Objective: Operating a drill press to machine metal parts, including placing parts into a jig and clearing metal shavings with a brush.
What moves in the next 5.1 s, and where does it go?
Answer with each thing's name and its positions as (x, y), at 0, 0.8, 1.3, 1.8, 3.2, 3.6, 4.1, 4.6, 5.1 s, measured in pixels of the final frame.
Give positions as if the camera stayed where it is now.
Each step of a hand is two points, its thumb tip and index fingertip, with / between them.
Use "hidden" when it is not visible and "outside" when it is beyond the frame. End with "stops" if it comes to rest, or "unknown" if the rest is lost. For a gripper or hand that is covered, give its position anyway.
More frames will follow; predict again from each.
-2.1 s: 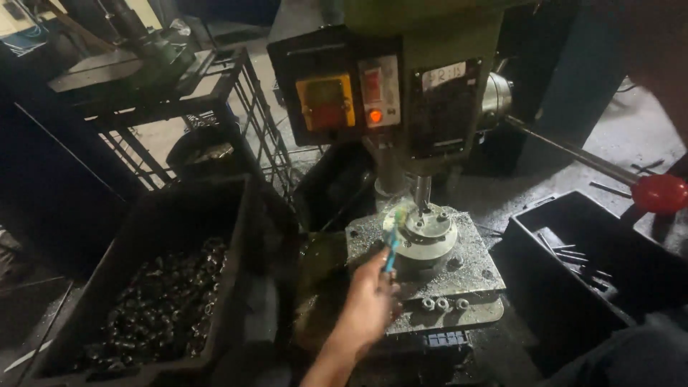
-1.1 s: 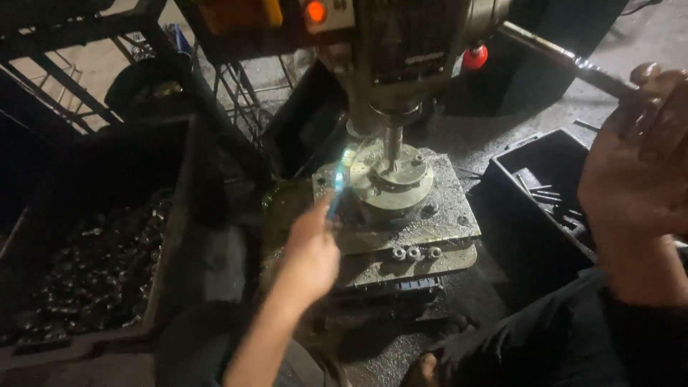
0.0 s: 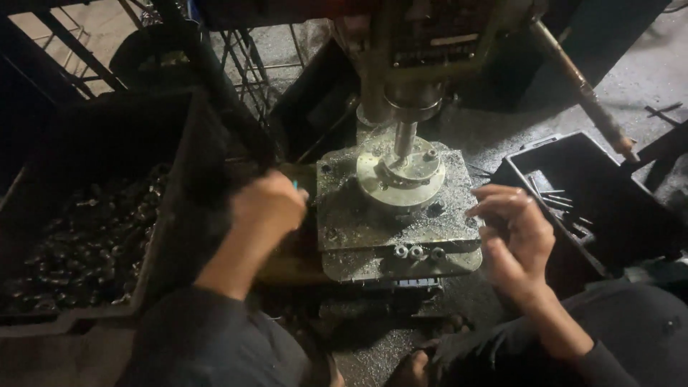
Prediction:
blue toothbrush: (296, 185) (295, 200) stops
left hand: (299, 191)/(267, 185) (120, 196)/(105, 200) (121, 193)/(79, 188) (136, 137)/(142, 119) (165, 157)/(170, 150) (176, 127)/(185, 106) (319, 154)/(326, 148) (351, 183)/(371, 162) (361, 178)/(376, 142)
right hand: (484, 230)/(482, 208) (450, 238)/(438, 217) (453, 237)/(439, 217) (457, 236)/(444, 219) (456, 240)/(442, 222) (447, 233)/(443, 216) (425, 186)/(426, 145) (414, 224)/(426, 165) (436, 237)/(430, 213)

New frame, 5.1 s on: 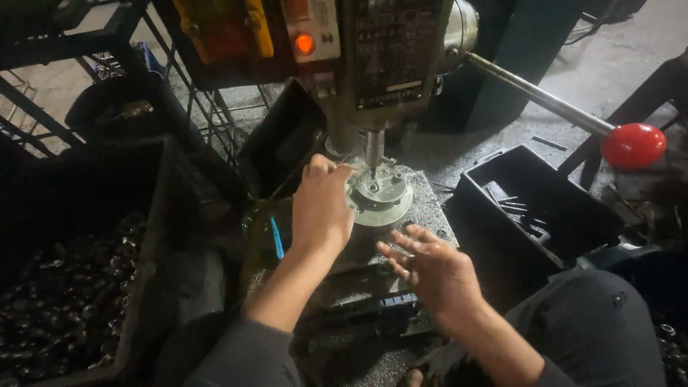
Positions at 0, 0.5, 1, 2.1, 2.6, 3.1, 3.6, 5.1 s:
left hand: (340, 207)/(350, 173) (339, 218)/(371, 210) (377, 192)/(367, 184) (605, 319)/(603, 282) (305, 215)/(309, 196) (297, 224)/(318, 185) (354, 196)/(347, 140) (371, 196)/(355, 176)
right hand: (416, 253)/(407, 232) (404, 258)/(417, 232) (395, 252)/(399, 228) outside/(475, 358) (393, 247)/(371, 203) (398, 195)/(401, 165) (430, 215)/(438, 204) (419, 266)/(416, 234)

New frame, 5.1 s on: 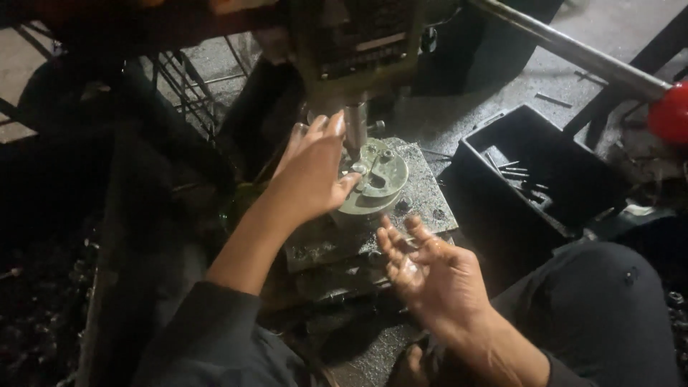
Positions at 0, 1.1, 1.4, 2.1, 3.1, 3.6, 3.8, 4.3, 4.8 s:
small metal cap nut: (358, 169) (339, 198) (424, 261) (450, 248) (434, 251) (424, 254) stops
left hand: (359, 179)/(340, 157) (340, 222)/(317, 118) (407, 272)/(409, 168) (430, 256)/(458, 188) (227, 171)/(214, 127) (176, 164)/(141, 123) (186, 161)/(159, 122) (177, 161)/(154, 127) (197, 165)/(176, 129)
right hand: (415, 260)/(411, 222) (554, 190)/(560, 174) (539, 211)/(550, 206) (521, 215)/(521, 205) (430, 237)/(426, 199) (396, 215)/(398, 182) (386, 212)/(392, 180) (379, 220)/(377, 172) (386, 235)/(373, 186)

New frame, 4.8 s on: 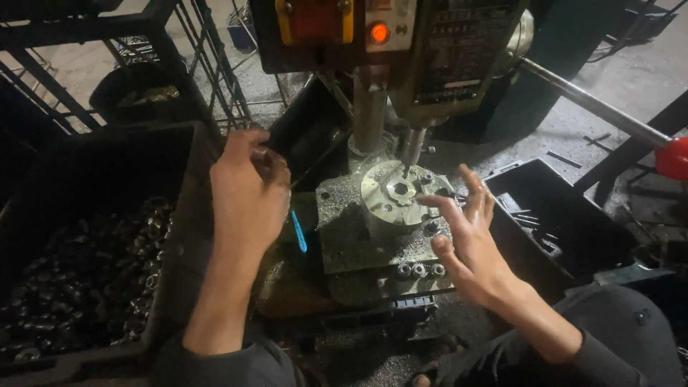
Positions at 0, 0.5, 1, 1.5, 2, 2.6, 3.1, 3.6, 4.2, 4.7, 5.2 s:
left hand: (281, 163)/(269, 133) (293, 168)/(282, 137) (302, 170)/(293, 141) (307, 169)/(300, 144) (310, 172)/(304, 144) (312, 170)/(304, 144) (298, 171)/(291, 144) (130, 256)/(125, 274) (127, 276)/(123, 279) (236, 198)/(228, 168) (393, 196)/(380, 132)
right hand: (432, 240)/(417, 203) (423, 249)/(412, 197) (421, 265)/(397, 221) (427, 282)/(402, 235) (373, 296)/(377, 230) (340, 279)/(330, 220) (336, 283)/(329, 246) (473, 212)/(487, 197) (474, 226)/(481, 209) (480, 223)/(487, 207) (468, 230)/(475, 216)

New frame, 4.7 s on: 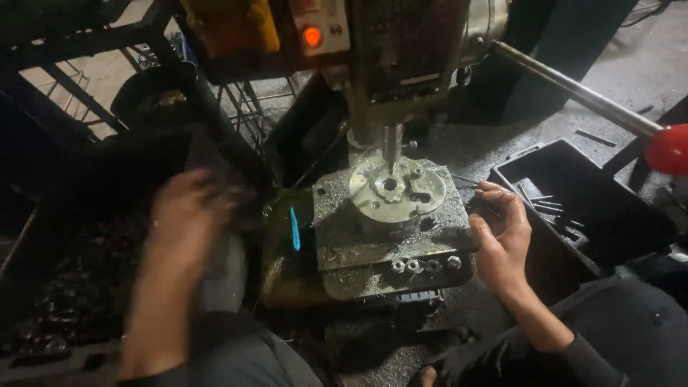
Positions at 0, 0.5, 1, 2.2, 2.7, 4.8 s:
blue toothbrush: (295, 228) (295, 228) (295, 228) (295, 228) (289, 217) (386, 208)
left hand: (222, 201)/(215, 172) (382, 192)/(364, 127) (383, 191)/(370, 128) (292, 205)/(264, 195) (301, 241)/(277, 224) (375, 248)/(383, 213)
right hand: (474, 217)/(481, 201) (461, 225)/(468, 210) (447, 237)/(448, 221) (435, 259)/(426, 242) (448, 256)/(458, 220) unknown

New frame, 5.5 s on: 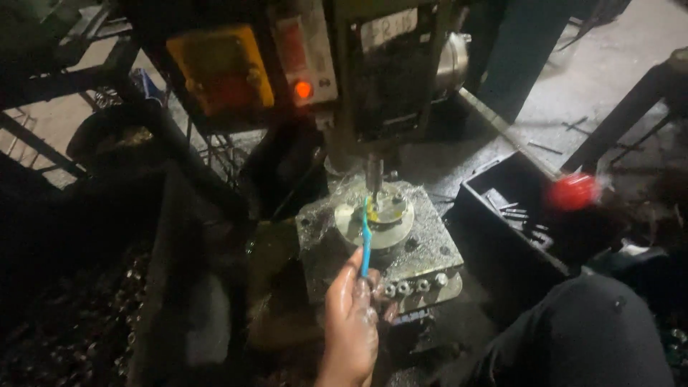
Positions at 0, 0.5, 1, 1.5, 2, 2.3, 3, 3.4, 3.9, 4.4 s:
blue toothbrush: (367, 236) (370, 233) (292, 228) (273, 245) (275, 247) (275, 251) (276, 264) stops
drill press feed handle with red knob: hidden (563, 66) (543, 122) (513, 135) (475, 139) stops
left hand: (370, 281)/(362, 249) (373, 274)/(365, 232) (289, 268)/(284, 238) (288, 296)/(274, 269) (286, 274)/(264, 255) (283, 247)/(257, 230) (111, 257)/(93, 258) (126, 287)/(114, 284) (118, 282)/(103, 285) (121, 284)/(85, 268)

